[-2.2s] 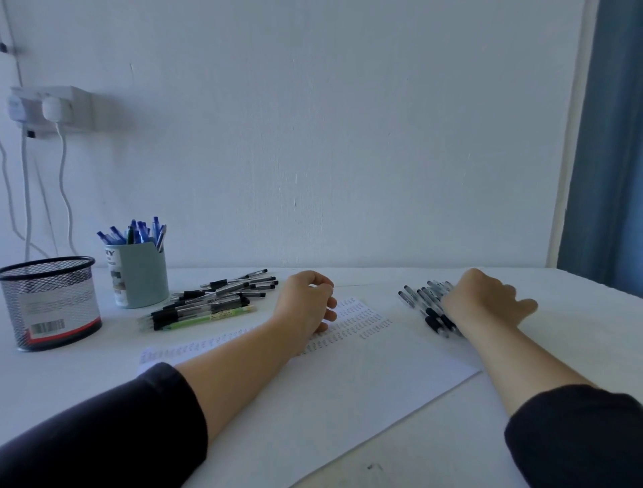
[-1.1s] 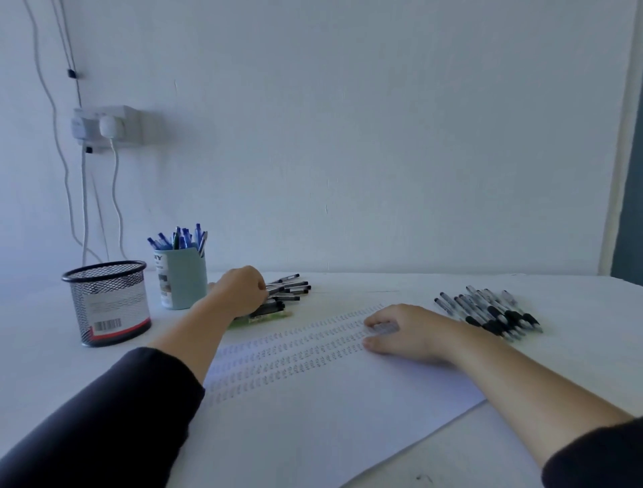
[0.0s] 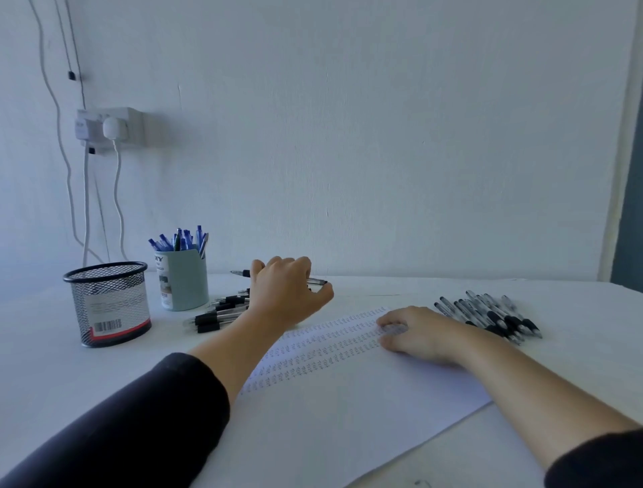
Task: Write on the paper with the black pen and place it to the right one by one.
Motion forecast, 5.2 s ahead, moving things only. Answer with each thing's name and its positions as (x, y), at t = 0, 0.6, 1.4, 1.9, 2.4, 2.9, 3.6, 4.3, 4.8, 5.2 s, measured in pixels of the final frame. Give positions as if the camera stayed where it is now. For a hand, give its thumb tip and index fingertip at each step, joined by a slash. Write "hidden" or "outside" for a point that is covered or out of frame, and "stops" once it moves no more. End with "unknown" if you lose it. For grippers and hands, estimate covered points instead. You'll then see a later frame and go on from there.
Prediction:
black pen with clear barrel: (281, 278) (344, 273) (370, 297) (372, 298) (372, 298) (376, 300) (378, 299) (340, 285) stops
left hand: (328, 282)/(302, 284) (373, 271)/(371, 291) (384, 319)/(387, 326) (384, 320)/(387, 327) (386, 319)/(389, 328) (388, 321)/(392, 330) (388, 323)/(393, 332) (361, 280)/(369, 297) (338, 268)/(346, 276) (341, 269)/(348, 283)
right hand: (378, 338)/(372, 319) (407, 327)/(396, 328) (399, 327)/(392, 319) (399, 327)/(393, 322) (399, 328)/(393, 322) (399, 327)/(393, 325) (400, 328)/(394, 326) (399, 328)/(392, 319) stops

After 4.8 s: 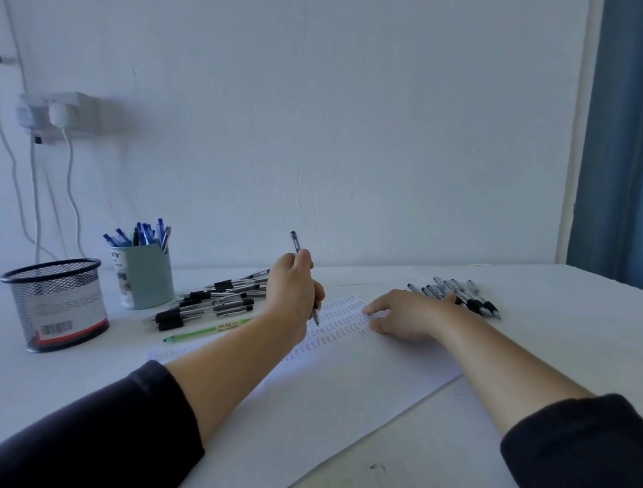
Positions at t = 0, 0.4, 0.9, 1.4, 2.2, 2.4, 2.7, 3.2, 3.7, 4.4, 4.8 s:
black pen with clear barrel: (305, 278) (308, 278) (328, 271) (459, 290) (459, 291) (459, 291) (459, 291) (459, 291) hidden hidden hidden
green pen: (212, 330) (212, 330) (212, 330) (212, 330) (212, 330) (212, 330) (216, 322) (273, 247) (318, 276) (327, 287) (329, 286)
left hand: (303, 258)/(312, 266) (307, 259)/(315, 273) (322, 266)/(333, 270) (333, 282)/(344, 282) (274, 275)/(279, 280) (222, 321)/(227, 316) (212, 322)/(218, 316) (267, 247)/(276, 245) (347, 300)/(346, 301) (346, 315)/(347, 317) (350, 313)/(349, 317)
right hand: (366, 316)/(360, 306) (366, 314)/(359, 305) (356, 290)/(357, 294) (480, 303)/(479, 297) (318, 331)/(326, 306) (318, 332)/(326, 308) (327, 329)/(329, 316) (379, 343)/(350, 317) (366, 344)/(348, 313) stops

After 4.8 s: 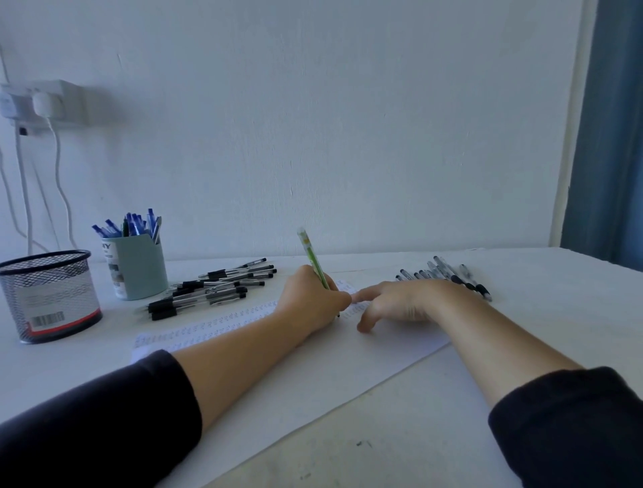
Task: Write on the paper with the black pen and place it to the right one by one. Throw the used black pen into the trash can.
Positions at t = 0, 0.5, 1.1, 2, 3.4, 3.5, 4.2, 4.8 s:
green pen: (320, 272) (323, 272) (325, 271) (347, 253) hidden hidden hidden hidden
left hand: (342, 298)/(341, 303) (343, 299)/(342, 303) (347, 297)/(343, 301) (365, 269)/(368, 275) unknown
right hand: (358, 327)/(342, 298) (357, 328)/(341, 300) (356, 327)/(340, 300) (429, 232)/(409, 229) unknown

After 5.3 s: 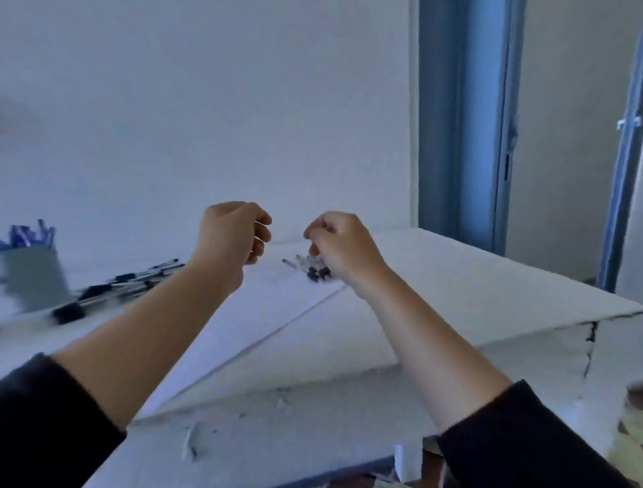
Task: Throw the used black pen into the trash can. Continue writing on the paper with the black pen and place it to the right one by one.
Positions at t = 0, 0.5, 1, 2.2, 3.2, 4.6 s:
black pen with clear barrel: hidden hidden hidden (134, 260) (202, 259) (218, 260)
left hand: (258, 221)/(270, 225) (135, 251)/(144, 256) (132, 282)/(135, 282) (182, 257)/(164, 267) (226, 263)/(229, 265) (238, 276)/(238, 281)
right hand: (318, 231)/(310, 244) (219, 269)/(211, 270) (244, 283)/(228, 286) (263, 288)/(259, 273) (253, 299)/(240, 284) (257, 294)/(246, 285)

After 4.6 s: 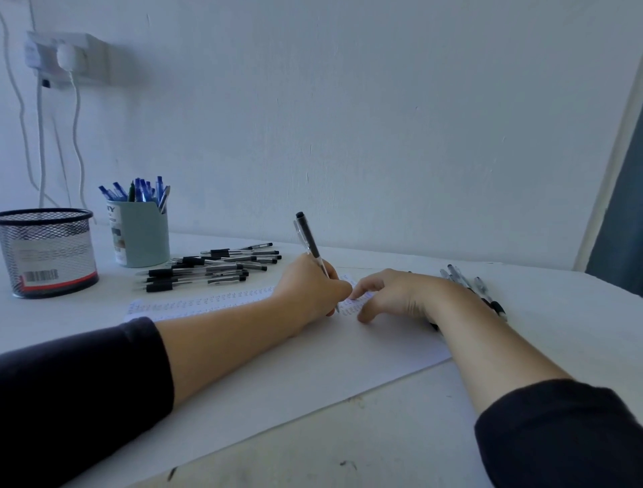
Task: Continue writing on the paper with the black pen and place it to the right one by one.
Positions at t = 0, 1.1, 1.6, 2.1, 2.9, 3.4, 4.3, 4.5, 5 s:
black pen with clear barrel: (320, 262) (321, 263) (324, 264) (323, 263) (290, 249) (290, 251) (435, 284) (432, 292) hidden
left hand: (339, 287)/(338, 294) (344, 288)/(341, 295) (349, 289)/(346, 296) (348, 288)/(344, 293) (290, 230)/(299, 239) (288, 234)/(297, 247) (296, 243)/(305, 235) (289, 240)/(304, 239) (232, 267)/(238, 276)
right hand: (357, 317)/(343, 299) (355, 316)/(346, 301) (357, 316)/(343, 301) (357, 317)/(344, 302) (357, 318)/(343, 298) (357, 318)/(342, 298) (458, 285)/(454, 282) (452, 282)/(449, 281) (387, 272)/(385, 271)

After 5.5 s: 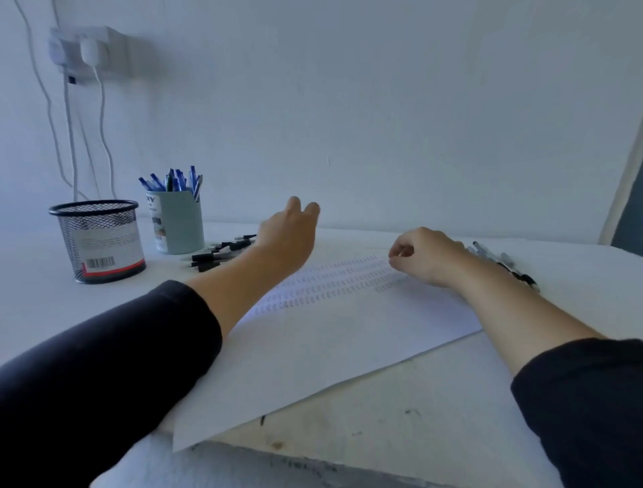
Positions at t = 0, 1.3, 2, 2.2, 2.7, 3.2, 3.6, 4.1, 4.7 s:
black pen with clear barrel: hidden (291, 226) (341, 232) (345, 240) (351, 241) (351, 241) (354, 241) stops
left hand: (292, 223)/(306, 220) (340, 238)/(312, 236) (371, 248)/(367, 249) (369, 259)/(372, 261) (365, 267)/(369, 274) (366, 265)/(370, 273) (367, 267)/(370, 275) stops
right hand: (389, 255)/(388, 257) (400, 279)/(390, 266) (392, 291)/(384, 268) (389, 286)/(382, 262) (381, 287)/(382, 264) (378, 288)/(379, 264) (378, 287)/(379, 265) (378, 286)/(380, 265) (383, 284)/(380, 266)

